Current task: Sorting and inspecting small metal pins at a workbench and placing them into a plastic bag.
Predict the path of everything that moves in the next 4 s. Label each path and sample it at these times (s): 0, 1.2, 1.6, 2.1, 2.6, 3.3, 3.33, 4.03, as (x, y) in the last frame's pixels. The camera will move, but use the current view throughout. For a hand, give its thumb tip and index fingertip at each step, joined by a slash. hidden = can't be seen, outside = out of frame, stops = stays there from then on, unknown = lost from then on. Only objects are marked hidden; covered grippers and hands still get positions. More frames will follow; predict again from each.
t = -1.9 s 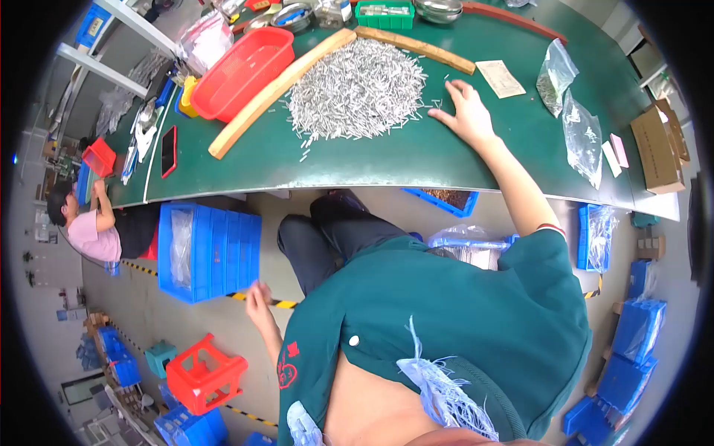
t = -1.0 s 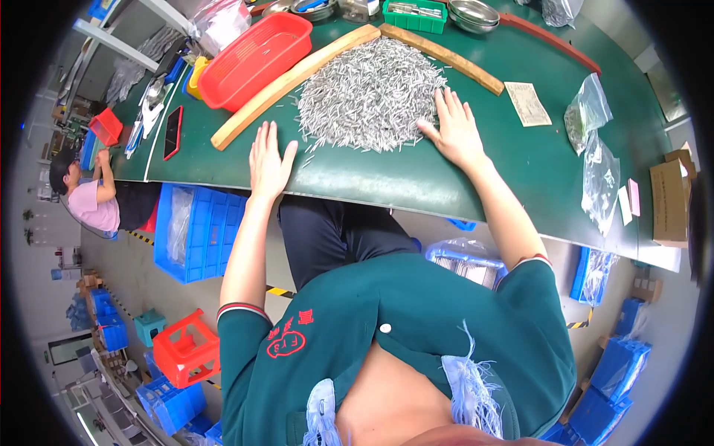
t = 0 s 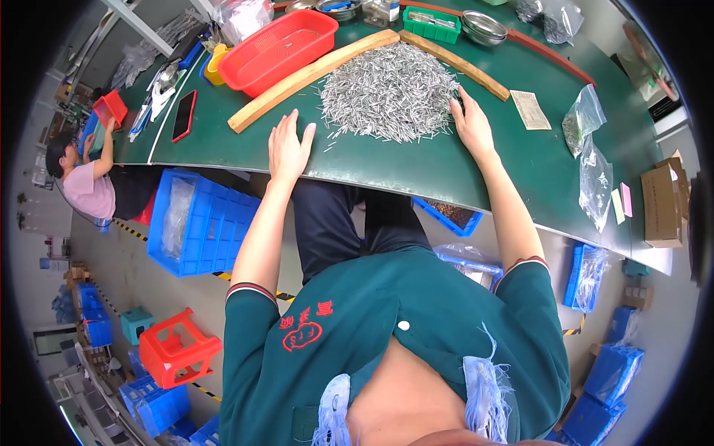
left hand: (313, 127)/(293, 111) (328, 108)/(327, 100) (413, 68)/(412, 66) (401, 112)/(400, 101) (384, 87)/(385, 85) (403, 87)/(409, 76) (403, 88)/(410, 77) (407, 92)/(417, 81)
right hand: (451, 103)/(462, 89) (457, 108)/(459, 96) (461, 106)/(462, 98) (464, 105)/(465, 98) (474, 99)/(475, 90) (415, 87)/(406, 90) (415, 87)/(405, 90) (418, 88)/(411, 95)

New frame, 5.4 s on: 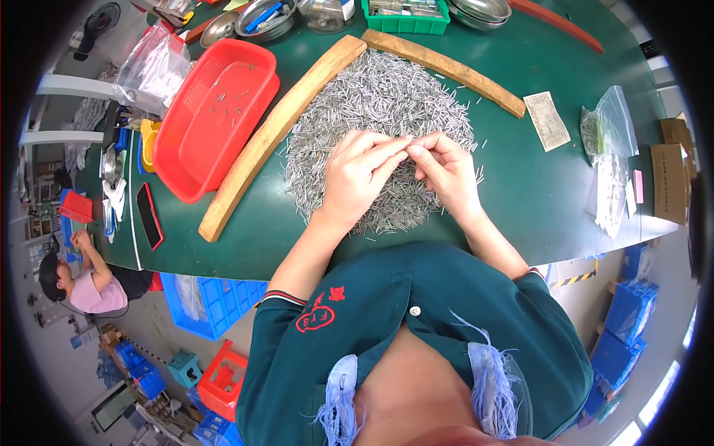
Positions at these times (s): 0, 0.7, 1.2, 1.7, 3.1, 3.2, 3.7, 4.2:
small bunch of silver metal pins: (407, 147) (410, 149) (404, 149) (404, 152) (401, 146) (401, 150) (403, 160) (404, 161)
right hand: (412, 148)/(409, 149) (415, 151)/(406, 159) (408, 157)/(407, 148) (410, 159)/(410, 149) (417, 145)/(396, 142) (413, 148)/(394, 149) (406, 153)/(393, 156) (407, 158)/(394, 157)

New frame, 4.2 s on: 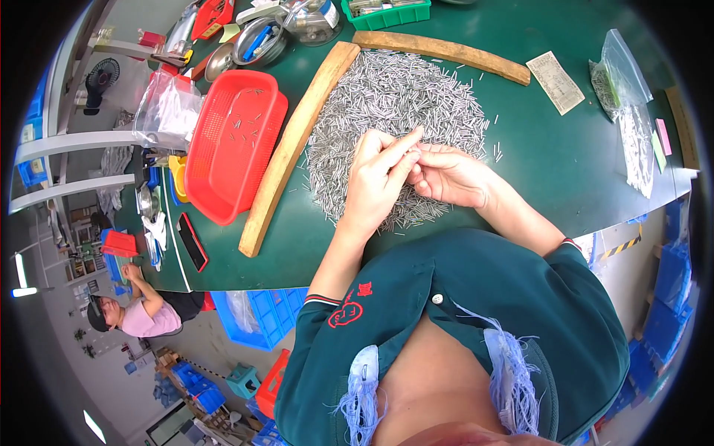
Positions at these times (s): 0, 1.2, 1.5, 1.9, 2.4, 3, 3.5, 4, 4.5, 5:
small bunch of silver metal pins: (416, 153) (407, 126) (417, 134) (414, 136) (418, 139) (422, 144) (407, 134) (417, 142) (413, 138) (420, 156)
left hand: (411, 155)/(418, 131) (400, 134)/(400, 122) (410, 144)/(411, 130) (403, 143)/(404, 128) (413, 147)/(409, 133) (410, 147)/(409, 136) (398, 141)/(400, 133) (407, 144)/(415, 137) (396, 140)/(406, 131) (407, 149)/(389, 110)
right hand: (419, 149)/(406, 151) (426, 127)/(409, 129) (421, 132)/(417, 144) (424, 125)/(417, 137) (426, 131)/(415, 142) (448, 104)/(398, 120) (429, 133)/(407, 129) (424, 145)/(419, 136) (436, 128)/(421, 125) (422, 141)/(405, 145)

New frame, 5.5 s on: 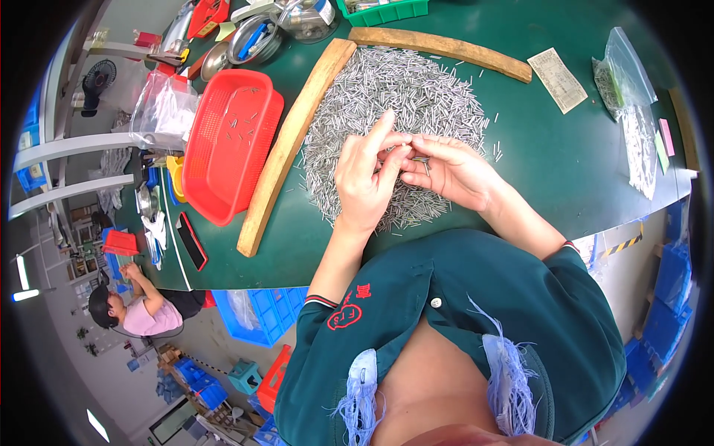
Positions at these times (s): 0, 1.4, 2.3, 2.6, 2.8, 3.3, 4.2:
clear zip bag of metal pins: (624, 74) (618, 71) (583, 132) (579, 133) (581, 135) (590, 125) (577, 151)
left hand: (405, 149)/(388, 112) (201, 114)/(211, 115) (614, 119)/(591, 127) (545, 98)/(535, 121) (558, 95)/(530, 101) (579, 99)/(553, 89) (568, 138)/(548, 131)
right hand: (422, 138)/(402, 142) (628, 44)/(635, 55) (598, 79)/(590, 98) (618, 119)/(631, 139) (612, 130)/(630, 144) (629, 98)/(639, 100) (527, 117)/(521, 109)

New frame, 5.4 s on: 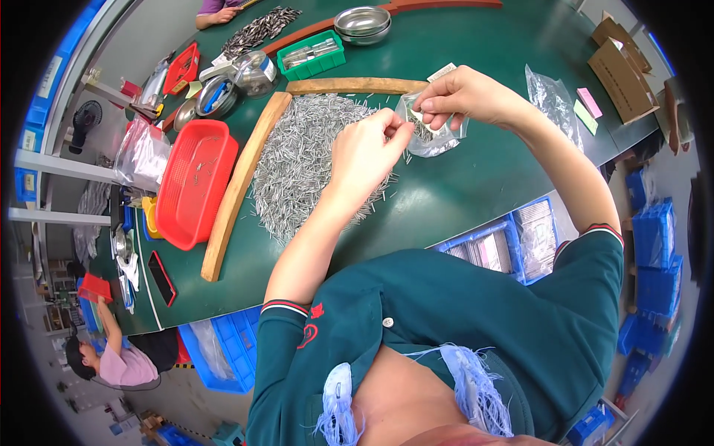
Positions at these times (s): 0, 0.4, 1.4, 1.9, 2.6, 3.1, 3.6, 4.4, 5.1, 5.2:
clear zip bag of metal pins: (432, 128) (432, 126) (431, 126) (449, 134) stops
pinch of thin metal pins: (421, 124) (439, 98) (433, 105) (434, 98) (438, 95) (441, 100) (440, 101) (452, 105) stops
left hand: (411, 128)/(399, 134) (415, 129)/(403, 133) (415, 129)/(401, 133) (425, 102)/(424, 92) (431, 98)/(432, 90) (434, 106)/(433, 99) (432, 107)/(432, 100) (441, 114)/(440, 103) (445, 118)/(446, 108) (445, 118)/(446, 108)
right hand: (426, 108)/(421, 110) (440, 95)/(429, 100) (438, 100)/(428, 103) (438, 92)/(429, 101) (442, 91)/(431, 97) (454, 93)/(443, 100) (444, 99)/(438, 111) (456, 103)/(437, 99) stops

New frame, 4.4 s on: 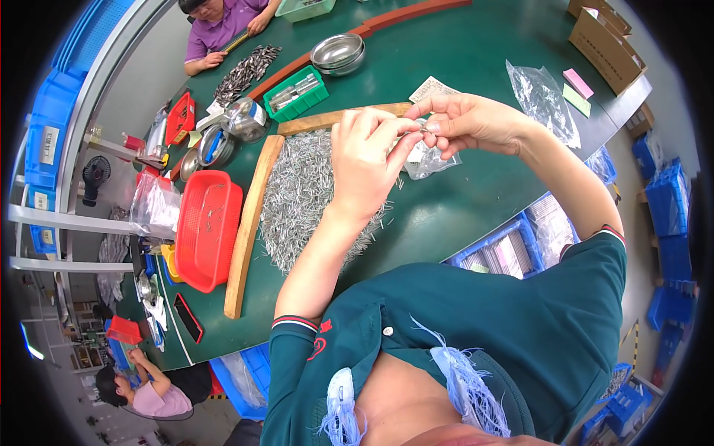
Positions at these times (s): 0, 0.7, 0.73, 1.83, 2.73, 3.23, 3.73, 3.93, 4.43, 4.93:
left hand: (416, 140)/(412, 130) (420, 144)/(418, 134) (420, 145)/(418, 134) (416, 139)/(412, 129) (415, 134)/(411, 127) (413, 132)/(411, 125) (413, 134)/(412, 127) (413, 134)/(411, 127) (408, 134)/(408, 125) (396, 152)/(394, 128)
right hand: (429, 127)/(411, 125) (427, 128)/(411, 129) (427, 129)/(411, 129) (428, 123)/(420, 127) (425, 112)/(414, 117) (426, 120)/(418, 124) (421, 122)/(416, 131) (420, 123)/(418, 130) (416, 126)/(413, 131) (423, 140)/(415, 125)

